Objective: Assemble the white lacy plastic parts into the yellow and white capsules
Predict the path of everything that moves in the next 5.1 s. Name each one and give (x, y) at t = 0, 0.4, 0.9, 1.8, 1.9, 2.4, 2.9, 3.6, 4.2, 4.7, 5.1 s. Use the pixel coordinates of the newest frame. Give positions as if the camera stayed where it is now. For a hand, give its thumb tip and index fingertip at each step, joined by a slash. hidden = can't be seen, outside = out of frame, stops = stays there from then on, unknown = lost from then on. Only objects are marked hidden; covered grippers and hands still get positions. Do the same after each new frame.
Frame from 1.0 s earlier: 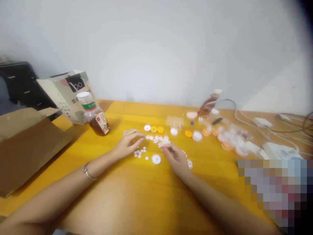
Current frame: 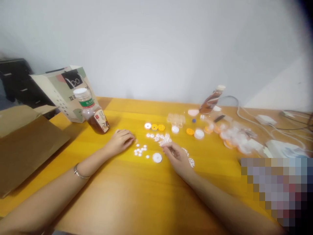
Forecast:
left hand: (133, 140)/(134, 140) (132, 139)/(132, 139) (132, 140)/(132, 140) (133, 139)/(133, 140) (136, 143)/(137, 143) (153, 157)/(153, 158) (152, 158)/(156, 157) (149, 161)/(156, 156) stops
right hand: (164, 148)/(162, 149) (163, 152)/(160, 153) (163, 156)/(159, 158) (158, 162)/(156, 153) (158, 161)/(156, 154) (156, 162)/(155, 155) (156, 162)/(156, 154) (155, 161)/(156, 156) (155, 161)/(155, 159) (156, 161)/(154, 160) (156, 161)/(154, 161)

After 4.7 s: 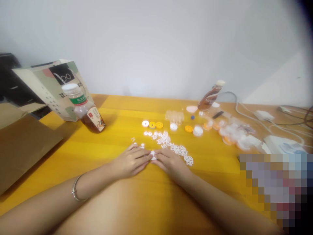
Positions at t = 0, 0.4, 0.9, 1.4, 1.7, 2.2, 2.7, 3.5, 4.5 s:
left hand: (146, 162)/(154, 157) (146, 162)/(154, 156) (146, 158)/(149, 151) (144, 156)/(146, 154) (144, 156)/(146, 155) (149, 161)/(150, 161) (146, 159)/(150, 161) (136, 153)/(137, 149) (136, 158)/(138, 156)

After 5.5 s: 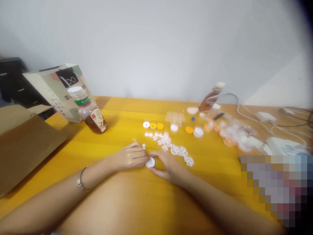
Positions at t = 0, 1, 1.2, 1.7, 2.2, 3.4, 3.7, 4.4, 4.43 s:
white round capsule half: (151, 163) (150, 164) (150, 164) (150, 162) (151, 162) (151, 157) (152, 159) (152, 155) (152, 155)
yellow round capsule half: (189, 130) (189, 130) (189, 130) (189, 130) (189, 130) (189, 130) (181, 130) (153, 132) (148, 133)
left hand: (145, 162)/(148, 161) (146, 163)/(150, 163) (145, 164)/(150, 163) (146, 161)/(151, 160) (150, 162)/(151, 162) (185, 138)/(188, 136) (190, 131)/(190, 134) (150, 134)/(149, 131) (146, 134)/(146, 131)
right hand: (152, 168)/(149, 157) (151, 168)/(150, 163) (151, 168)/(150, 164) (152, 168)/(150, 159) (151, 168)/(150, 158) (153, 163)/(154, 153) (154, 163)/(153, 154) (153, 162)/(154, 152) (154, 161)/(154, 152)

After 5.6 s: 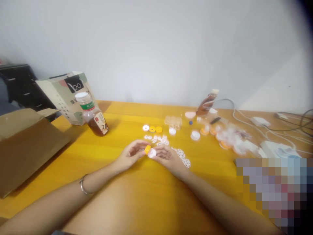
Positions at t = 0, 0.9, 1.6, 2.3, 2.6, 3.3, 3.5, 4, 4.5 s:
yellow round capsule half: (148, 150) (150, 157) (149, 158) (148, 159) (148, 159) (152, 172) (156, 177) stops
pile of white lacy plastic parts: (179, 154) (179, 154) (179, 154) (179, 154) (179, 154) (169, 149) (167, 150) (162, 148) (155, 144)
left hand: (145, 152)/(148, 145) (148, 161)/(155, 153) (148, 162)/(154, 155) (150, 164)/(153, 155) (149, 165)/(152, 157) (152, 177)/(160, 170) (154, 182)/(164, 175) (154, 183)/(164, 176) (155, 189)/(163, 174)
right hand: (153, 157)/(154, 151) (153, 160)/(153, 152) (153, 163)/(154, 153) (153, 162)/(155, 153) (153, 162)/(154, 154) (177, 138)/(175, 142) (177, 139)/(173, 143) (168, 137)/(167, 138) (166, 144)/(167, 145)

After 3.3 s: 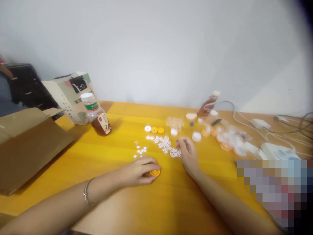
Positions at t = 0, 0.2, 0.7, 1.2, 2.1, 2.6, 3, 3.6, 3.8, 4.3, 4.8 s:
yellow round capsule half: (155, 172) (159, 176) stops
pile of white lacy plastic parts: (171, 149) (170, 150) (164, 148) (160, 144) stops
white lacy plastic disc: hidden hidden hidden hidden hidden (166, 156) (164, 157) (161, 156) (159, 157) stops
left hand: (155, 177)/(162, 170) (157, 182)/(167, 175) (157, 183)/(167, 176) (158, 188)/(166, 174) (152, 160)/(155, 160) (153, 161)/(154, 162) (149, 159)/(150, 160) (153, 155)/(154, 155) (155, 155)/(156, 156) stops
right hand: (179, 139)/(177, 143) (179, 139)/(175, 144) (170, 138)/(168, 139) (168, 145)/(169, 146) (165, 162)/(167, 163) (168, 159)/(168, 159) (165, 154)/(168, 155) (162, 156)/(164, 157) (161, 157)/(161, 159) (161, 158)/(159, 160) (159, 161)/(159, 162)

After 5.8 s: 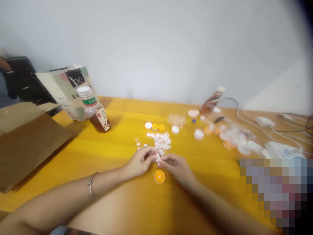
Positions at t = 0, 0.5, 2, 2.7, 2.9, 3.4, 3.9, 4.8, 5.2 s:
white lacy plastic disc: (158, 157) (164, 153) (164, 150) (164, 150) (164, 150) (163, 150) (163, 150) (159, 151) (159, 151)
white lacy plastic disc: (157, 157) (163, 153) (164, 150) (164, 150) (164, 150) (163, 150) (163, 150) (159, 151) (159, 151)
white lacy plastic disc: hidden hidden hidden (154, 156) (154, 156) (153, 155) (156, 153) stops
left hand: (157, 156)/(157, 157) (157, 156)/(161, 151) (152, 155)/(156, 153) (153, 157)/(160, 153) (154, 156)/(159, 154) (154, 157)/(158, 154) (156, 157)/(156, 152) (156, 151)/(158, 146) (156, 152)/(158, 148)
right hand: (159, 161)/(159, 163) (165, 155)/(168, 152) (167, 153)/(167, 147) (167, 153)/(167, 147) (167, 154)/(167, 147) (166, 155)/(166, 147) (165, 154)/(165, 151) (161, 151)/(158, 148) (161, 151)/(157, 148)

